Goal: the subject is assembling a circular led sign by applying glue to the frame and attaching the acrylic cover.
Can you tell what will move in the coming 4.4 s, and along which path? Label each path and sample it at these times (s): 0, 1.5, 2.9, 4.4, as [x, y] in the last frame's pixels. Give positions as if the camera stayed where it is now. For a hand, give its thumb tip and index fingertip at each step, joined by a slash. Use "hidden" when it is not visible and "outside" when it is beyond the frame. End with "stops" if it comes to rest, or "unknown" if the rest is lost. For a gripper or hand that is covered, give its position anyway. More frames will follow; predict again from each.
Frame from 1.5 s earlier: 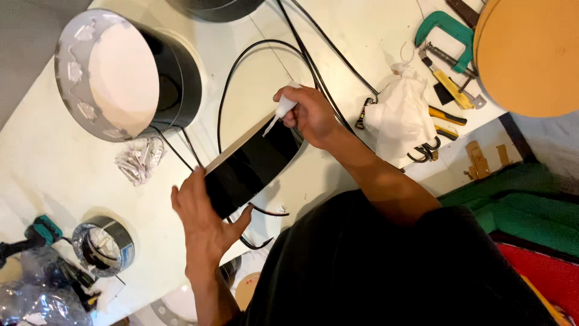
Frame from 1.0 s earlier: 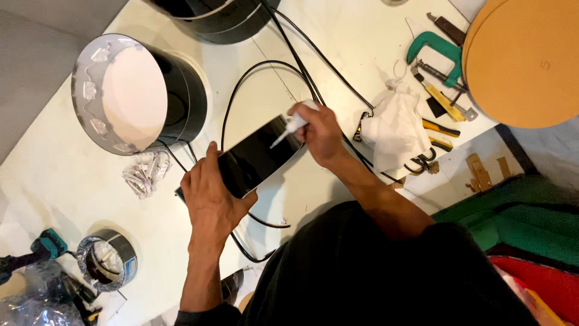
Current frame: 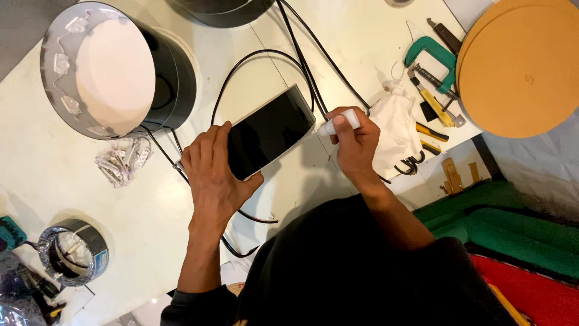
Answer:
left hand: [252, 172]/[229, 125] [251, 172]/[231, 124] [246, 177]/[221, 131] [239, 182]/[210, 137]

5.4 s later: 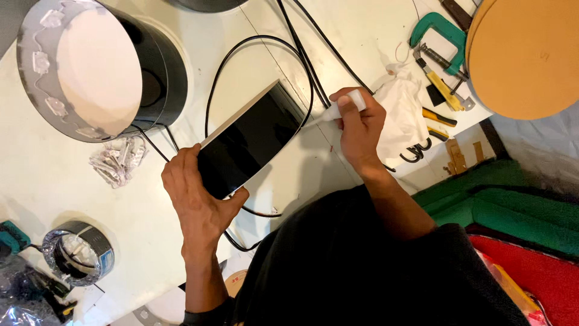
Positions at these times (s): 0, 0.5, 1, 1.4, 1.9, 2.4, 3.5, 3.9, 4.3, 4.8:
round black LED sign frame with cable: [246, 143] [247, 144] [247, 146] [243, 156] [239, 153] [256, 132] [256, 122] stops
small white glue bottle: [344, 106] [334, 112] [340, 95] [286, 92] [291, 99] [318, 87] [345, 115] [340, 120] [340, 118] [356, 106]
left hand: [234, 187]/[198, 144] [234, 192]/[196, 148] [232, 198]/[194, 157] [229, 203]/[186, 161] [241, 184]/[210, 122] [238, 178]/[208, 127] [240, 168]/[210, 115] stops
right hand: [343, 95]/[333, 101] [327, 106]/[320, 109] [342, 82]/[329, 87] [288, 77]/[276, 83] [292, 85]/[279, 91] [324, 74]/[306, 79] [343, 105]/[331, 110] [337, 112]/[327, 115] [339, 110]/[327, 113] [355, 95]/[343, 99]

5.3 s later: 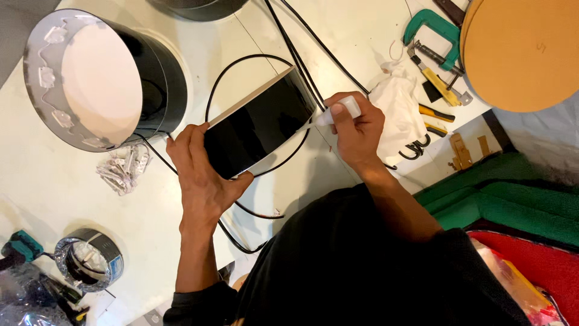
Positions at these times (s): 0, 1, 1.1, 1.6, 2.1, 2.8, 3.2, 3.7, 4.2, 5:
round black LED sign frame with cable: [252, 126] [254, 126] [254, 126] [252, 129] [251, 132] [244, 140] [242, 146] [236, 154] [243, 144] [243, 143]
small white glue bottle: [338, 111] [353, 100] [350, 101] [348, 101] [347, 101] [337, 107] [324, 90] [290, 95] [330, 92] [326, 114]
left hand: [237, 172]/[206, 124] [236, 173]/[204, 126] [236, 174]/[204, 127] [235, 179]/[201, 131] [229, 185]/[194, 138] [225, 193]/[187, 150] [222, 198]/[183, 159] [239, 194]/[201, 149] [242, 184]/[209, 139] [244, 184]/[203, 150]
right hand: [335, 102]/[326, 106] [352, 90]/[341, 94] [348, 90]/[338, 93] [346, 92]/[336, 96] [346, 91]/[336, 96] [333, 100]/[327, 104] [328, 73]/[315, 80] [293, 76]/[277, 84] [334, 78]/[318, 83] [322, 109]/[313, 111]

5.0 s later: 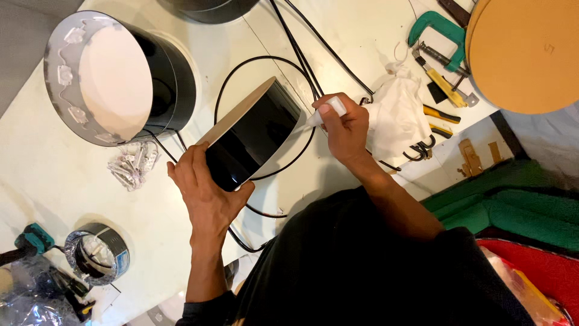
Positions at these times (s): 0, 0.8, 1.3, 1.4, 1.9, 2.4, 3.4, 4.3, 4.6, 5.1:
small white glue bottle: [327, 110] [325, 111] [325, 110] [324, 110] [331, 104] [329, 103] [293, 75] [312, 86] [342, 100] [333, 113]
left hand: [246, 178]/[207, 142] [250, 175]/[203, 144] [245, 179]/[203, 144] [246, 178]/[202, 144] [244, 181]/[202, 145] [240, 185]/[202, 147] [234, 193]/[193, 156] [237, 186]/[205, 140] [244, 188]/[209, 149] [245, 186]/[210, 149]
right hand: [323, 105]/[315, 107] [320, 105]/[313, 107] [321, 103]/[315, 105] [319, 105]/[312, 107] [327, 96]/[320, 98] [324, 96]/[318, 99] [292, 63]/[284, 69] [314, 70]/[301, 77] [341, 90]/[329, 93] [328, 107]/[321, 108]

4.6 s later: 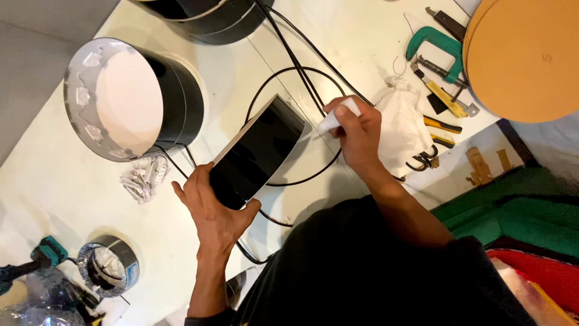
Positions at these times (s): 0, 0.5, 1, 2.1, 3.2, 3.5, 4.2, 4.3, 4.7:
small white glue bottle: [338, 115] [330, 127] [323, 132] [323, 131] [326, 125] [331, 120] [332, 116] [332, 115] [323, 120]
left hand: [247, 200]/[212, 164] [247, 199]/[214, 164] [246, 197]/[213, 163] [247, 197]/[213, 162] [247, 201]/[213, 166] [247, 201]/[212, 166] [244, 201]/[205, 170] [241, 208]/[203, 174] [238, 214]/[196, 181]
right hand: [337, 106]/[326, 108] [325, 121]/[319, 123] [317, 128]/[311, 129] [317, 128]/[310, 130] [321, 122]/[314, 124] [327, 113]/[320, 116] [329, 108]/[322, 113] [327, 108]/[322, 112] [320, 113]/[314, 116]

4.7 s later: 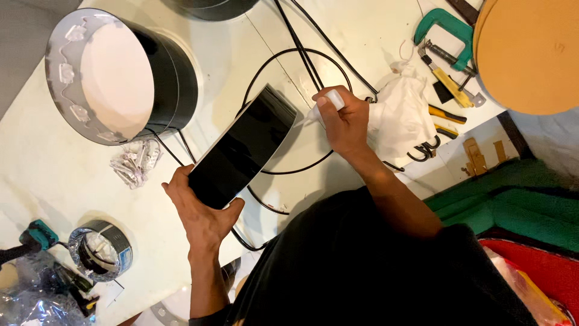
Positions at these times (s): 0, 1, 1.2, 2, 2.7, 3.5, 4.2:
round black LED sign frame with cable: [242, 149] [237, 152] [234, 155] [229, 157] [253, 143] [248, 151] [248, 152]
small white glue bottle: [327, 104] [329, 91] [297, 86] [271, 97] [300, 78] [336, 101] [324, 120]
left hand: [235, 202]/[190, 167] [229, 209]/[184, 173] [225, 211]/[181, 174] [248, 188]/[206, 151] [256, 188]/[208, 156] [252, 193]/[203, 162] [249, 195]/[203, 164]
right hand: [324, 96]/[317, 100] [330, 80]/[318, 86] [297, 71]/[284, 80] [270, 82]/[260, 91] [305, 65]/[286, 73] [340, 88]/[323, 96] [320, 112]/[313, 117]

